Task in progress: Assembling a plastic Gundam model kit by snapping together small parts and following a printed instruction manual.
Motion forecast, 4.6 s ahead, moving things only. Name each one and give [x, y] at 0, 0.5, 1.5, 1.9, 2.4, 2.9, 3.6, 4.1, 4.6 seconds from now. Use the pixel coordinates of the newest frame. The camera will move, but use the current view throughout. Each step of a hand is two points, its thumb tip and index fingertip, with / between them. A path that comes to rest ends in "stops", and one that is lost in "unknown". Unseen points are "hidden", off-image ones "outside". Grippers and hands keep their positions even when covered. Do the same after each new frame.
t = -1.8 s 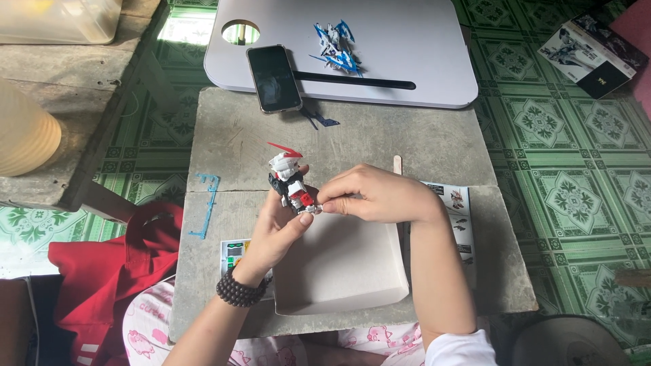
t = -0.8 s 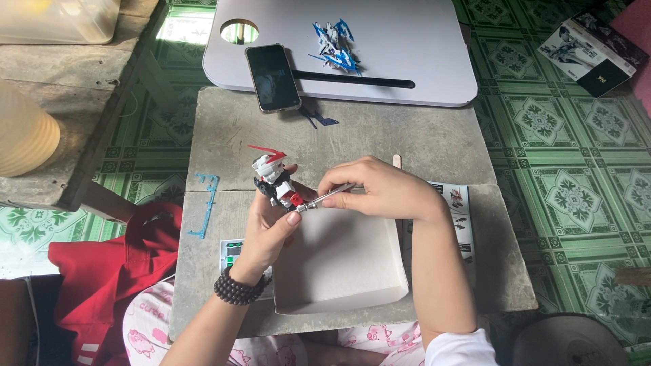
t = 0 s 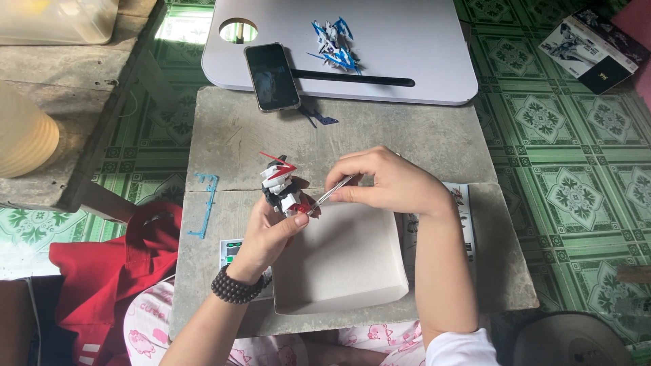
red and white Gundam figure: [282, 186] [268, 182] [267, 185] [268, 184] [272, 184] [273, 182] [269, 179] [263, 176] [270, 174]
thin white model weapon: [334, 189] [333, 180] [349, 170] [356, 165] [352, 174] [355, 174] [329, 188] [316, 180] [320, 179]
left hand: [309, 218]/[305, 183] [292, 214]/[296, 178] [288, 216]/[296, 174] [288, 217]/[298, 178] [290, 216]/[301, 178] [292, 218]/[303, 179] [287, 212]/[299, 178] [281, 211]/[293, 176] [285, 208]/[297, 172]
right hand: [329, 197]/[328, 196] [355, 172]/[348, 172] [375, 158]/[367, 158] [378, 155]/[370, 156] [373, 160]/[365, 161] [378, 161]/[371, 161] [332, 188]/[319, 178] unknown

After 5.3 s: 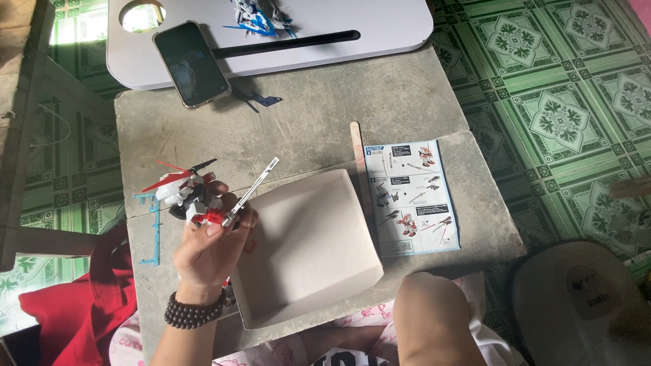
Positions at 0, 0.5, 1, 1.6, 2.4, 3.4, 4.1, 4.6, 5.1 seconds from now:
red and white Gundam figure: [188, 195] [192, 196] [185, 195] [190, 194] [201, 197] [174, 206] [181, 226] [186, 180] [206, 150]
thin white model weapon: [254, 187] [258, 187] [251, 187] [252, 183] [238, 218] [226, 221] [215, 260] [212, 236] [204, 210]
left hand: [216, 230]/[225, 186] [219, 233]/[225, 189] [213, 226]/[210, 185] [215, 226]/[222, 183] [225, 231]/[239, 197] [194, 243]/[212, 205] [188, 258]/[236, 221] [194, 208]/[204, 200] [196, 206]/[202, 174]

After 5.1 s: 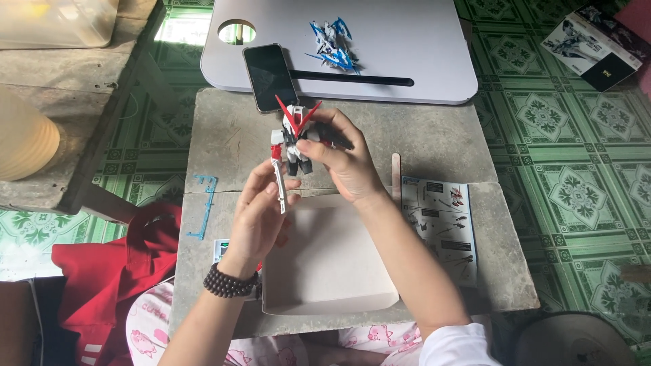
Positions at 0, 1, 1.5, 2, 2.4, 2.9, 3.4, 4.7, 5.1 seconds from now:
red and white Gundam figure: [295, 141] [283, 146] [281, 147] [273, 170] [271, 167] [270, 168] [271, 167] [274, 166] [278, 166]
thin white model weapon: [280, 189] [275, 191] [274, 196] [273, 219] [274, 220] [279, 223] [276, 223] [288, 218] [291, 219]
left hand: [274, 185]/[279, 161] [282, 190]/[279, 171] [278, 188]/[276, 168] [255, 181]/[262, 157] [261, 178]/[254, 171] [264, 177]/[258, 171] [258, 177]/[252, 169] [264, 176]/[256, 169] [267, 177]/[259, 169]
right hand: [296, 145]/[304, 117] [295, 145]/[290, 124] [291, 179]/[291, 124] [289, 194]/[278, 150] [288, 181]/[279, 142] [287, 177]/[282, 134] [294, 175]/[289, 128] [294, 170]/[289, 145] [294, 173]/[292, 148]

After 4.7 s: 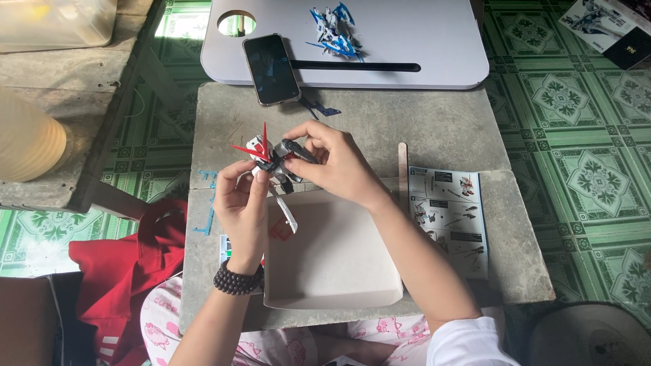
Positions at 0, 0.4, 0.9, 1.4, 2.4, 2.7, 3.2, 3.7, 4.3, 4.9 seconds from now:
red and white Gundam figure: [272, 161] [275, 161] [277, 163] [283, 152] [284, 169] [284, 167] [298, 171] [302, 173] stops
thin white model weapon: [287, 213] [290, 215] [286, 216] [286, 207] [294, 220] [291, 215] [300, 222] stops
printed instruction manual: [449, 220] [449, 220] [449, 220] [449, 220] [407, 123] [348, 119] [358, 132] [372, 129] [375, 156] [352, 159]
left hand: [261, 172]/[253, 165] [265, 172]/[256, 164] [265, 172]/[258, 163] [275, 164]/[267, 163] [272, 178]/[262, 169] [271, 177]/[263, 169] [286, 180]/[276, 171] [290, 181]/[282, 171] stops
right hand: [292, 164]/[286, 139] [292, 168]/[289, 142] [314, 147]/[303, 128] [320, 169]/[316, 137] [447, 160]/[457, 150] [370, 148]/[375, 142] [365, 160]/[371, 155] [422, 142]/[414, 169] [399, 148]/[385, 148] [377, 157]/[398, 138]

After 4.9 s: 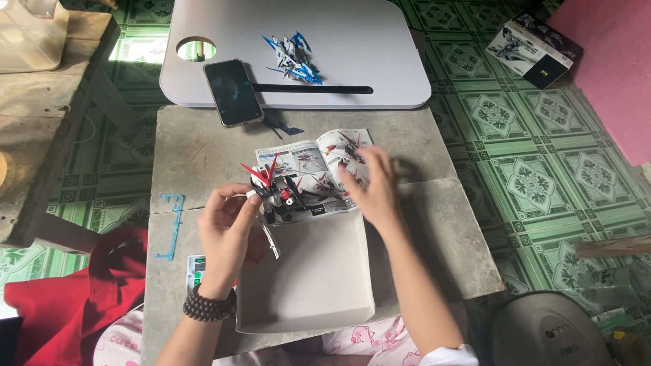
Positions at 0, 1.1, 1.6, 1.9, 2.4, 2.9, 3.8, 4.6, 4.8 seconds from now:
red and white Gundam figure: [272, 190] [273, 191] [270, 192] [269, 192] [271, 191] [247, 175] [293, 147] [286, 143] [279, 145]
thin white model weapon: [271, 240] [269, 239] [265, 239] [265, 238] [267, 237] [256, 215] [282, 182] [279, 177] [269, 177]
printed instruction manual: [315, 174] [342, 158] [352, 127] [348, 129] [348, 128] [351, 127] [350, 142] stops
left hand: [258, 199]/[250, 190] [260, 197]/[253, 189] [256, 198]/[249, 190] [257, 197]/[250, 190] [258, 198]/[251, 190] [234, 180]/[226, 174] [281, 147]/[275, 138] [285, 168]/[276, 146] [277, 170]/[268, 151]
right hand: [338, 171]/[356, 152] [358, 174]/[367, 146] [387, 152]/[391, 138] [383, 151]/[387, 140] [382, 151]/[386, 140] [386, 150]/[392, 139] [298, 172]/[300, 149] [287, 163]/[296, 156] [282, 163]/[288, 160]

